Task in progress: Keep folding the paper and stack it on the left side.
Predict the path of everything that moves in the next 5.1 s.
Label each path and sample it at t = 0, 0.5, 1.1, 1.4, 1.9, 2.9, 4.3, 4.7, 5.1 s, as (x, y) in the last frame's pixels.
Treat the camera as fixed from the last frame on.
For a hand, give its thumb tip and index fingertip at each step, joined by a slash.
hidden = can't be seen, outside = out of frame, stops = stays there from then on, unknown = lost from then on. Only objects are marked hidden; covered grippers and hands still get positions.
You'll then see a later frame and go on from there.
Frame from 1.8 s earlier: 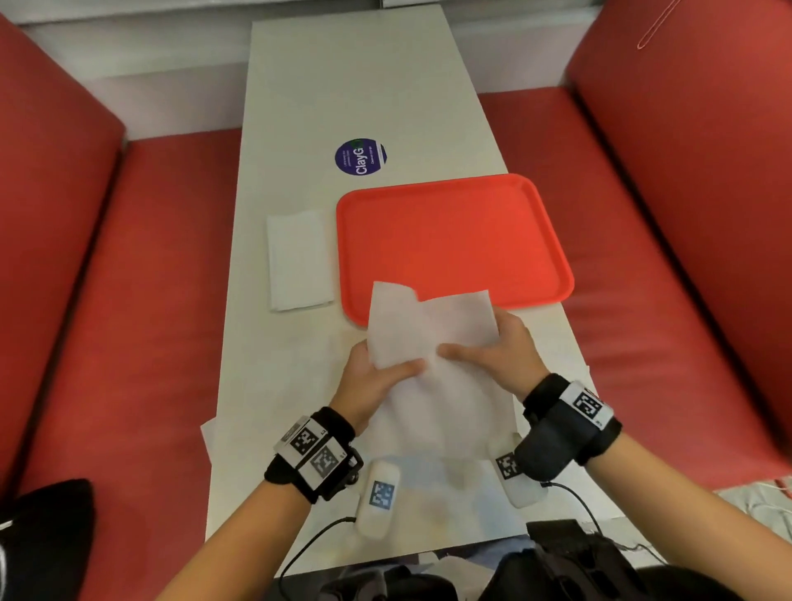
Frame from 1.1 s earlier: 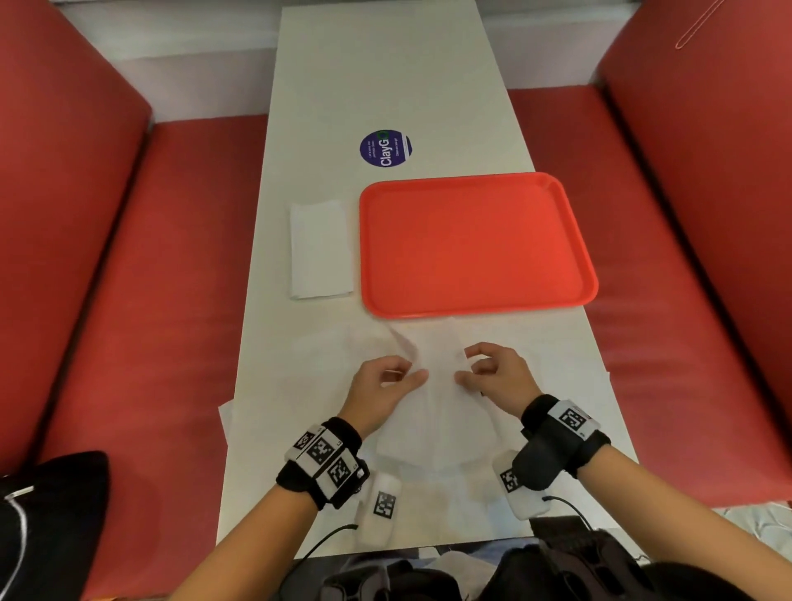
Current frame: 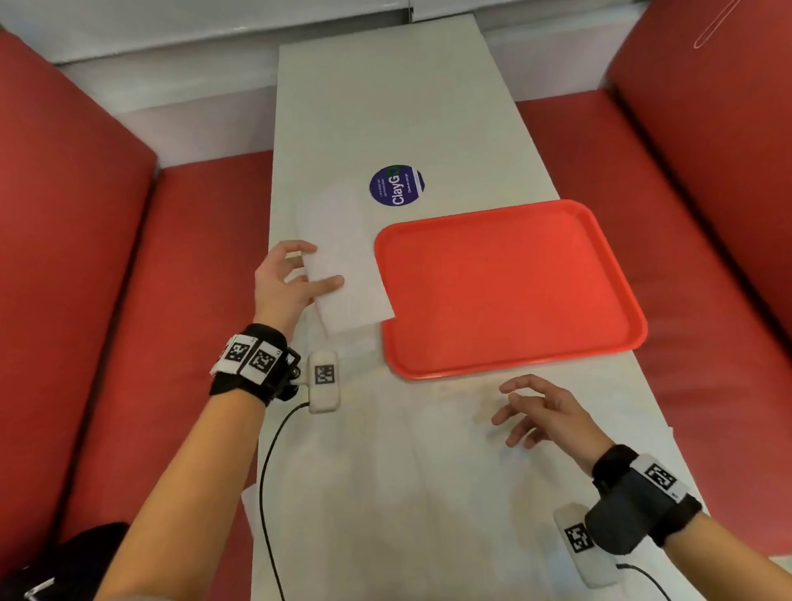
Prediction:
white paper sheet: (345, 258) (339, 301) (338, 305) (338, 305) (338, 305) (338, 305) hidden hidden hidden
white paper sheet: hidden (467, 480) (467, 480) (467, 480) (467, 480) (444, 476) (341, 311) (338, 303) (336, 320)
left hand: (342, 282)/(317, 253) (325, 306)/(326, 275) (331, 324)/(323, 304) (417, 424)/(404, 406) (409, 432)/(410, 434) (326, 460)/(395, 453) (323, 323)/(316, 287) (323, 316)/(320, 285) (329, 321)/(320, 293)
right hand: (509, 395)/(501, 395) (531, 382)/(520, 383) (529, 404)/(521, 403) (513, 474)/(510, 467) (506, 484)/(505, 474) (458, 446)/(462, 439) (501, 420)/(500, 424) (516, 398)/(512, 405) (513, 407)/(510, 415)

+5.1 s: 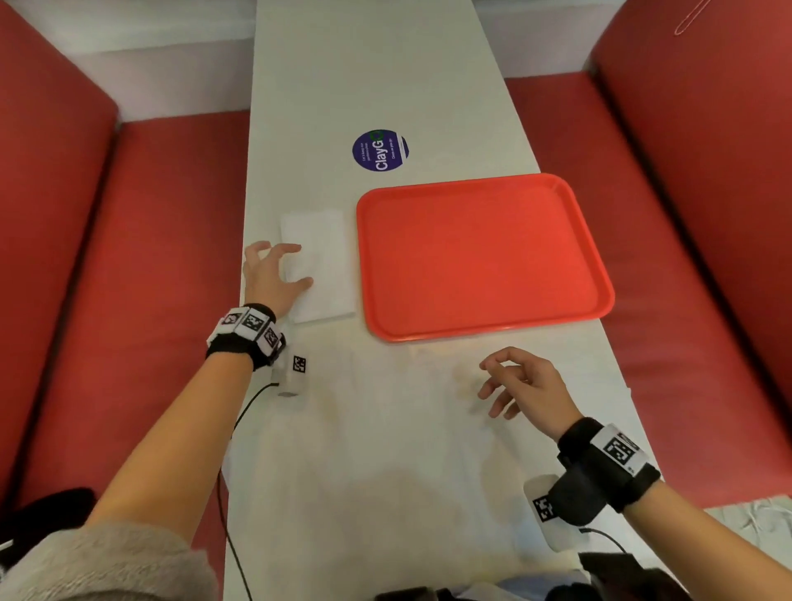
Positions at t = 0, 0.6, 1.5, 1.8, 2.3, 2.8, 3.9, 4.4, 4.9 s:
white paper sheet: hidden (487, 443) (428, 402) (425, 413) (439, 387) (443, 389) (321, 262) stops
left hand: (309, 281)/(300, 252) (467, 413)/(439, 382) (391, 383)/(395, 388) (371, 374)/(367, 403) (318, 335)/(372, 342) (407, 371)/(396, 369) (300, 254)/(302, 236) (360, 321)/(365, 311) (500, 405)/(462, 398)
right hand: (488, 364)/(485, 372) (510, 457)/(519, 437) (488, 364)/(486, 350) (428, 373)/(408, 330) (455, 332)/(464, 342) (467, 360)/(469, 368) (474, 320)/(467, 318) (524, 376)/(525, 379) (526, 443)/(531, 440)

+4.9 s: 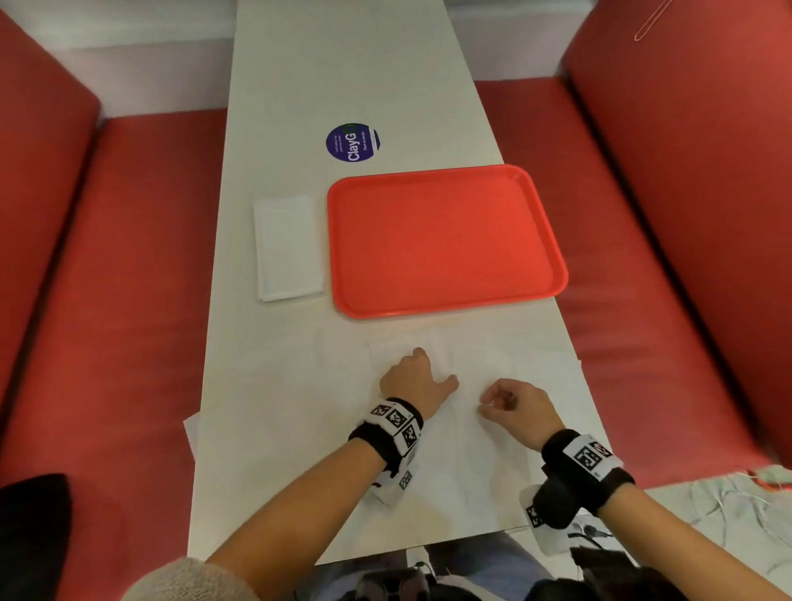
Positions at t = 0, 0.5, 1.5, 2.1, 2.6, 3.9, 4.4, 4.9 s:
white paper sheet: (439, 424) (439, 424) (435, 354) (442, 362) (429, 354) (306, 259) (292, 243) (289, 248)
left hand: (457, 375)/(423, 370) (401, 362)/(355, 340) (361, 317)/(352, 313) (416, 360)/(406, 344) (393, 335)/(393, 347) (288, 238)/(278, 240) (265, 226)/(268, 242) (382, 327)/(388, 314)
right hand: (481, 411)/(486, 407) (485, 409)/(488, 410) (428, 335)/(414, 309) (477, 341)/(480, 319) (426, 335)/(427, 307) (439, 285)/(436, 281) (472, 281)/(469, 281) (537, 389)/(543, 380)

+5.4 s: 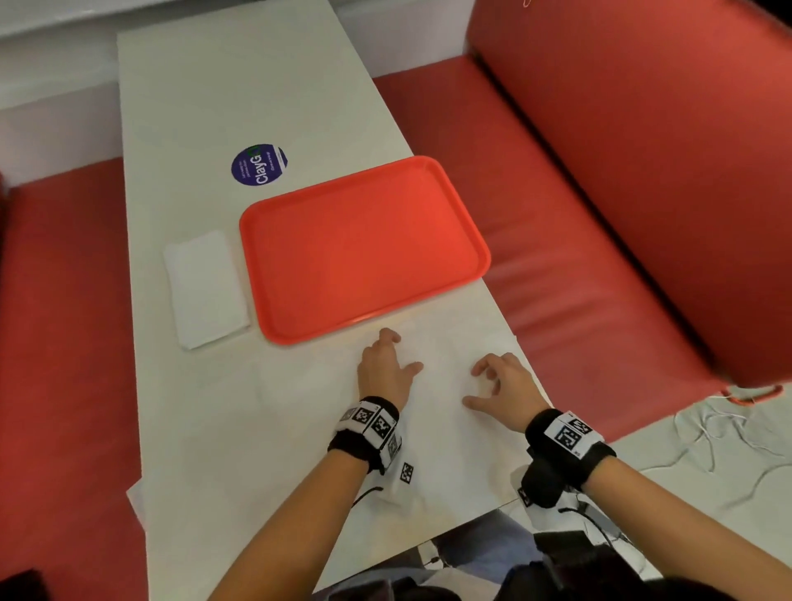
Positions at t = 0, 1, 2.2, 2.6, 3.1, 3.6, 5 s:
white paper sheet: (455, 409) (373, 345) (211, 285) stops
white paper sheet: hidden hidden hidden hidden (454, 413) (461, 428) (337, 366)
left hand: (418, 360)/(398, 342) (327, 366)/(324, 348) (183, 291)/(187, 270) (188, 289)/(195, 271) (433, 380)/(411, 349) (440, 362)/(428, 369) (314, 369)/(318, 356)
right hand: (465, 401)/(474, 377) (380, 312)/(381, 300) (375, 323)/(379, 325) (426, 329)/(430, 333) (465, 409)/(482, 392) (430, 403)/(456, 379) (339, 348)/(329, 319)

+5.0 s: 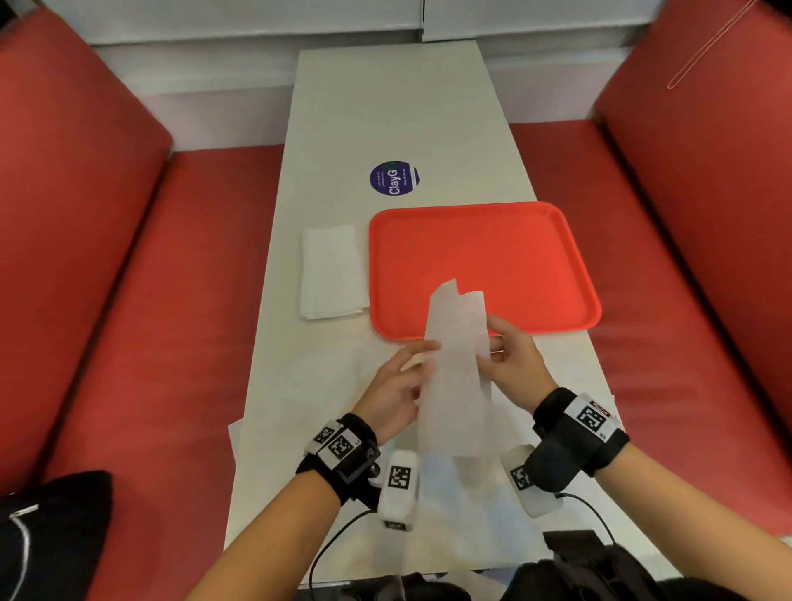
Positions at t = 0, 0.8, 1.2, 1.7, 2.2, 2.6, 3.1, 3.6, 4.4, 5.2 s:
white paper sheet: (455, 369) (336, 269) (332, 270) (332, 270) (332, 270) (332, 270) (332, 270) (332, 270) hidden hidden
white paper sheet: hidden hidden hidden (468, 448) (470, 442) (454, 412) (439, 375) (440, 383) (337, 262) (334, 272)
left hand: (436, 366)/(440, 355) (337, 275)/(322, 247) (380, 306)/(381, 291) (481, 425)/(444, 370) (462, 407)/(447, 385) (452, 364)/(447, 353) (384, 363)/(378, 359) (389, 348)/(409, 371) (322, 256)/(324, 226) (513, 403)/(498, 372)
right hand: (461, 354)/(461, 325) (533, 322)/(534, 317) (534, 389)/(538, 388) (480, 453)/(491, 423) (485, 442)/(496, 423) (460, 415)/(466, 386) (464, 381)/(454, 361) (459, 373)/(451, 358) (479, 320)/(474, 306) (544, 439)/(545, 425)

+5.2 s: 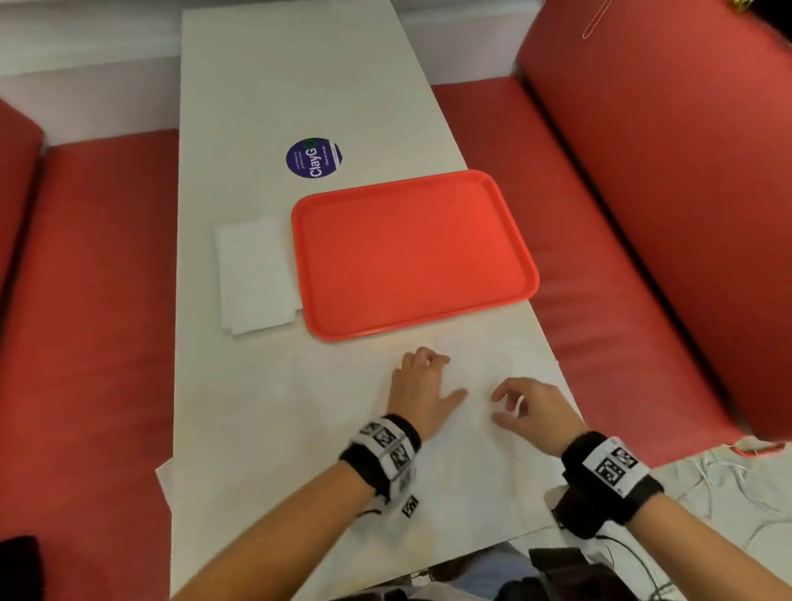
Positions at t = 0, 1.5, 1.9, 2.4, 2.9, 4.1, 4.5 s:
white paper sheet: (476, 427) (479, 425) (475, 385) (423, 413) (414, 424) (255, 272) (251, 276)
left hand: (463, 389)/(445, 358) (450, 386)/(448, 387) (425, 368)/(441, 365) (395, 411)/(390, 400) (403, 397)/(411, 417) (246, 275)/(236, 246) (369, 376)/(367, 367)
right hand: (496, 419)/(496, 405) (497, 391)/(504, 401) (507, 340)/(490, 321) (446, 379)/(455, 351) (427, 409)/(424, 380) (483, 343)/(472, 341) (450, 402)/(448, 395)

